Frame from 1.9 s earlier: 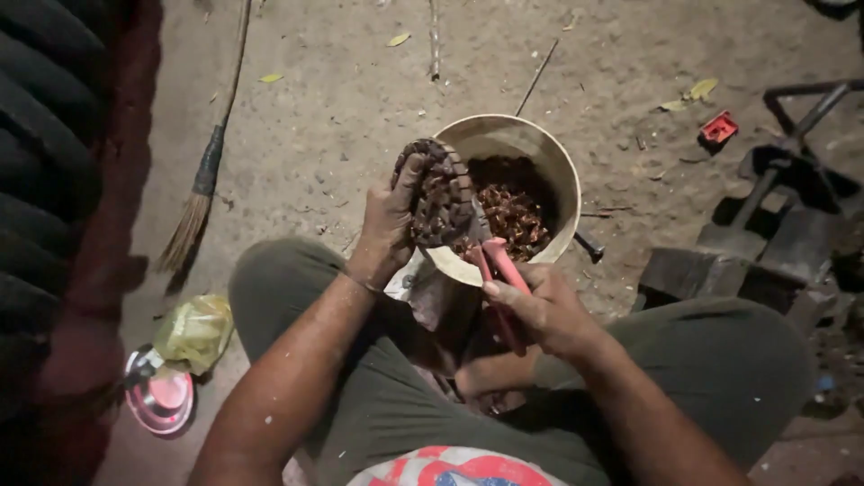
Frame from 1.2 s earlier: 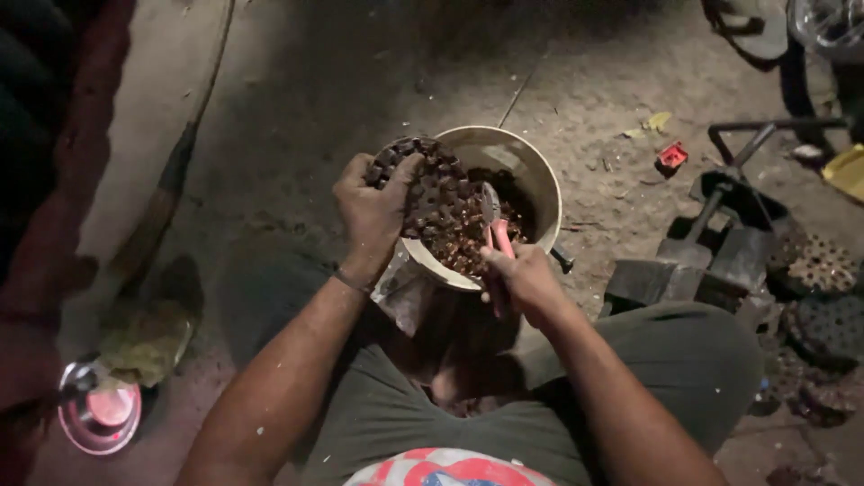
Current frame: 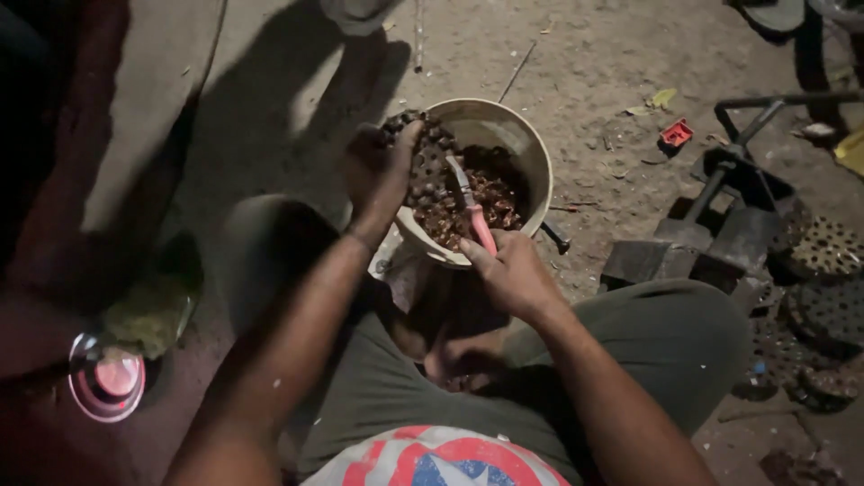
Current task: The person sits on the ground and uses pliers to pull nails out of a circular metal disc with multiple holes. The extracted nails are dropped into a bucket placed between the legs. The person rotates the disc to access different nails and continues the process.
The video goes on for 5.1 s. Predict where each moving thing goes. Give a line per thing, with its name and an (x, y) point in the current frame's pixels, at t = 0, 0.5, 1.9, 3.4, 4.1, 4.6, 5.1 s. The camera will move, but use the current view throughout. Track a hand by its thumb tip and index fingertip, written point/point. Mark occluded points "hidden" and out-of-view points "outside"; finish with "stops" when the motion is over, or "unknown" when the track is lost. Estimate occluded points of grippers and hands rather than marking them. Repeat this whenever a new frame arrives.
round perforated metal disc: (419, 157) (382, 152) (426, 142) (405, 145) (388, 125) (374, 110) (382, 151)
pliers with pink-red handles: (475, 216) (480, 219) (469, 213) (459, 223) hidden hidden (454, 277)
left hand: (421, 129)/(402, 142) (374, 122)/(352, 137) (449, 148)/(421, 139) (403, 122)/(381, 130) (404, 80)/(378, 81) (385, 86)/(371, 80) (378, 125)/(361, 136)
right hand: (465, 244)/(474, 254) (465, 251)/(472, 263) (462, 244)/(478, 231) (468, 253)/(454, 226) (349, 165)/(353, 143) (350, 185)/(357, 162) (430, 272)/(436, 244)

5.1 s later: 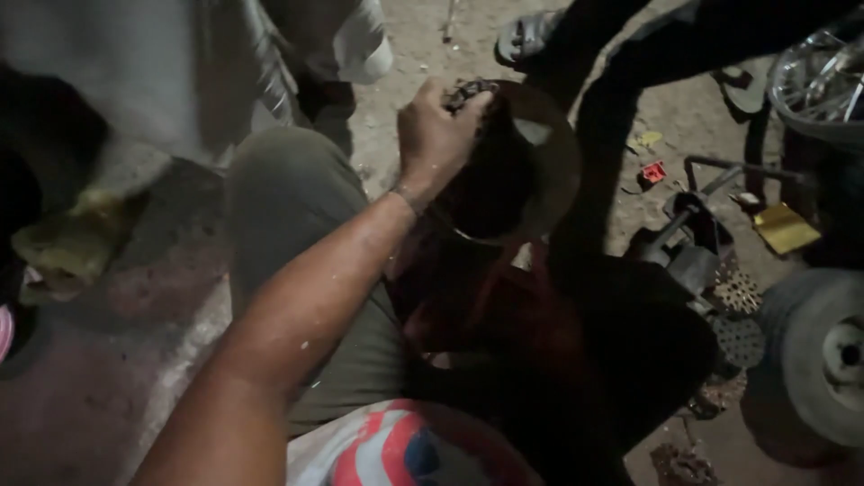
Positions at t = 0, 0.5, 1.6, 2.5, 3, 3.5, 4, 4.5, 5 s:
round perforated metal disc: (475, 119) (469, 123) hidden (453, 136) (442, 133) (455, 132) (453, 136) (453, 140) (475, 132)
pliers with pink-red handles: (513, 263) (516, 253) (608, 221) (595, 259) (479, 210) (484, 200) (670, 296) (570, 221) (617, 141)
left hand: (485, 91)/(454, 96) (465, 91)/(442, 99) (504, 120)/(481, 114) (444, 121)/(424, 125) (453, 103)/(427, 112) (464, 102)/(433, 114) (445, 111)/(433, 109) (441, 104)/(441, 97) (482, 96)/(455, 97)
right hand: (494, 254)/(494, 226) (496, 250)/(497, 223) (585, 233)/(596, 210) (560, 265)/(565, 242) (477, 227)/(481, 204) (463, 210)/(467, 187) (599, 256)/(599, 234) (523, 227)/(523, 206) (560, 166)/(555, 147)

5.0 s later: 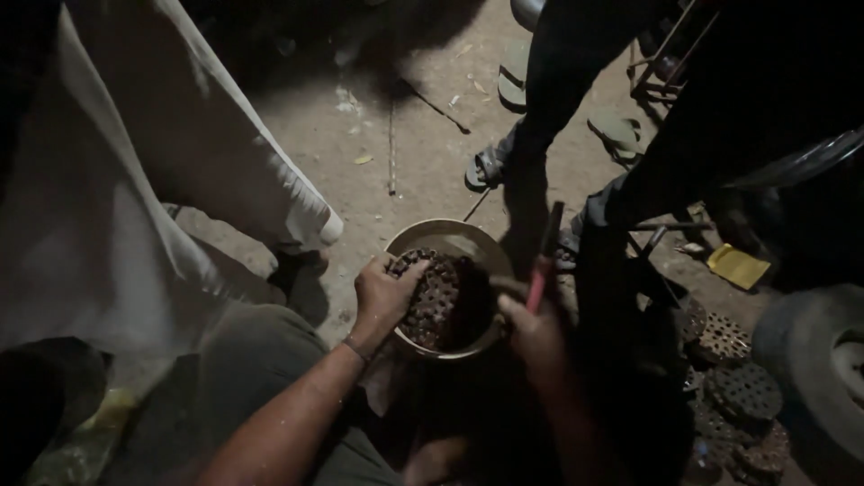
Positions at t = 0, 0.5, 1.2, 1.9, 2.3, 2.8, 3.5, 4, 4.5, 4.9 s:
round perforated metal disc: (428, 288) (432, 294) (433, 296) (423, 300) (390, 303) (376, 308) (418, 287) (426, 289) (444, 289) (443, 309)
pliers with pink-red handles: (543, 266) (511, 297) (509, 302) (501, 300) (470, 311) (430, 346) (470, 301) (471, 292) (508, 273) (500, 271)
left hand: (425, 261)/(406, 265) (401, 256)/(403, 288) (403, 260)/(404, 287) (398, 256)/(405, 284) (369, 249)/(399, 285) (367, 252)/(400, 288) (393, 248)/(393, 275) (411, 256)/(401, 283) (437, 293)/(423, 282) (445, 304)/(443, 287)
right hand: (504, 297)/(498, 281) (489, 307)/(470, 300) (487, 305)/(464, 299) (466, 323)/(452, 308) (480, 363)/(468, 321) (444, 387)/(428, 354) (462, 343)/(456, 331) (459, 326)/(459, 314) (491, 302)/(482, 288) (478, 309)/(475, 292)

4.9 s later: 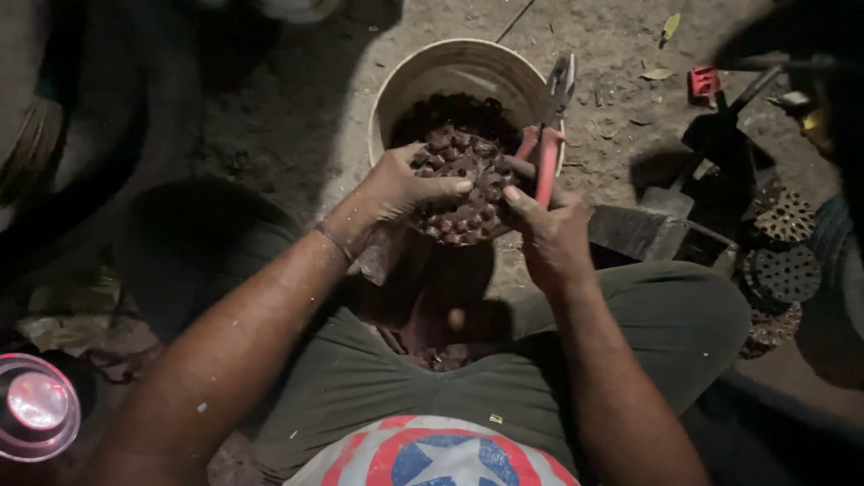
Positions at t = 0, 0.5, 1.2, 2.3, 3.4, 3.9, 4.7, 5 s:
round perforated metal disc: (462, 188) (409, 109) (428, 101) (428, 133) (420, 115) (427, 115) (390, 112) (402, 114)
pliers with pink-red handles: (548, 138) (478, 192) (487, 183) (506, 179) (485, 201) (481, 186) (501, 184) (496, 189)
left hand: (466, 183)/(462, 153) (407, 109)/(393, 83) (426, 105)/(413, 66) (415, 109)/(400, 104) (416, 114)/(401, 101) (427, 112)/(405, 88) (385, 98)/(371, 93) (397, 106)/(382, 101)
right hand: (511, 193)/(506, 164) (479, 253)/(450, 216) (504, 228)/(490, 247) (491, 232)/(482, 223) (514, 247)/(471, 234) (472, 240)/(463, 241) (485, 230)/(504, 229) (487, 240)/(469, 231)

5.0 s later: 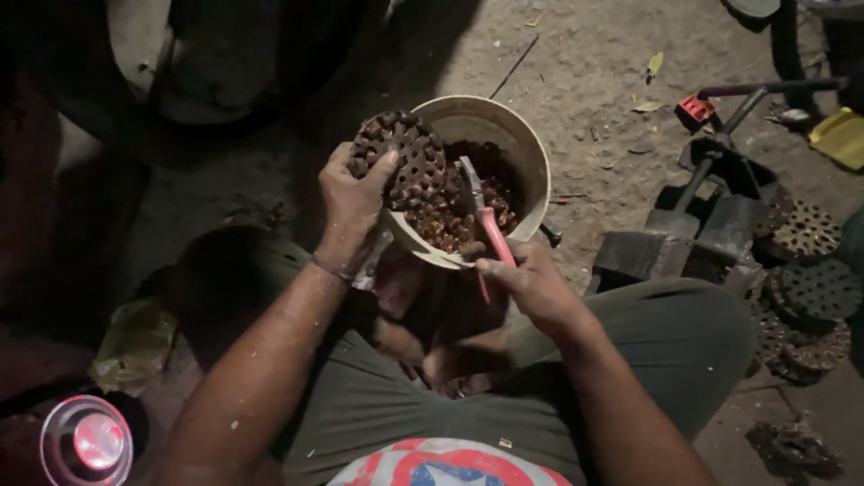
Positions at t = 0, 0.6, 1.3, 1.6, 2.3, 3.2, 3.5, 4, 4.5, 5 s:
round perforated metal disc: (398, 161) (413, 151) (427, 155) (418, 158) (406, 170) (418, 145) (410, 157) (398, 167) (406, 171) (430, 180)
pliers with pink-red handles: (485, 219) (470, 220) (470, 215) (459, 203) (485, 216) (472, 217) (472, 225) (453, 209) (502, 204) (493, 206)
left hand: (393, 154)/(381, 152) (404, 158)/(392, 143) (415, 165)/(451, 173) (409, 158)/(444, 161) (399, 161)/(390, 152) (401, 156)/(411, 143) (402, 165)/(396, 113) (393, 168)/(401, 141) (396, 165)/(402, 156) (418, 178)/(419, 162)
right hand: (478, 265)/(465, 258) (505, 250)/(461, 256) (456, 265)/(464, 283) (452, 257)/(467, 240) (477, 266)/(488, 265) (508, 259)/(470, 251) (483, 276)/(464, 243) (454, 248)/(448, 207) (483, 237)/(487, 253) (477, 238)/(464, 222)

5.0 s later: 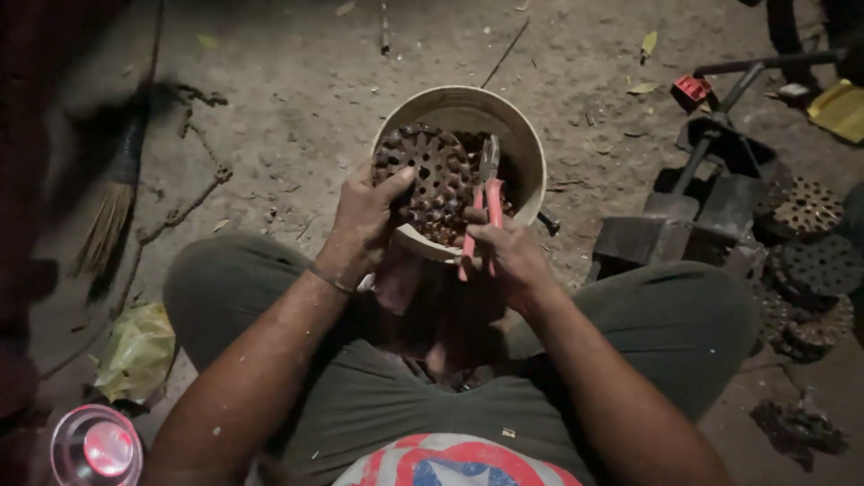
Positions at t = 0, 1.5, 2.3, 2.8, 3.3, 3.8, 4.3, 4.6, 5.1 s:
round perforated metal disc: (423, 174) (396, 159) (393, 156) (390, 156) (404, 157) (406, 159) (390, 162) (397, 155) (404, 158)
pliers with pink-red handles: (487, 197) (460, 213) (442, 197) (454, 199) (471, 200) (459, 198) (437, 196) (439, 185) (466, 200)
left hand: (411, 173)/(411, 156) (386, 143)/(383, 130) (387, 147)/(377, 132) (389, 152)/(371, 150) (394, 154)/(381, 142) (404, 155)/(385, 153) (382, 140)/(366, 138) (390, 135)/(374, 137) (394, 136)/(386, 130)
right hand: (473, 231)/(460, 215) (498, 247)/(457, 238) (440, 251)/(453, 226) (459, 246)/(453, 248) (489, 228)/(512, 147) (452, 246)/(461, 252) (446, 248)/(450, 218) (454, 241)/(458, 222) (470, 254)/(468, 254)

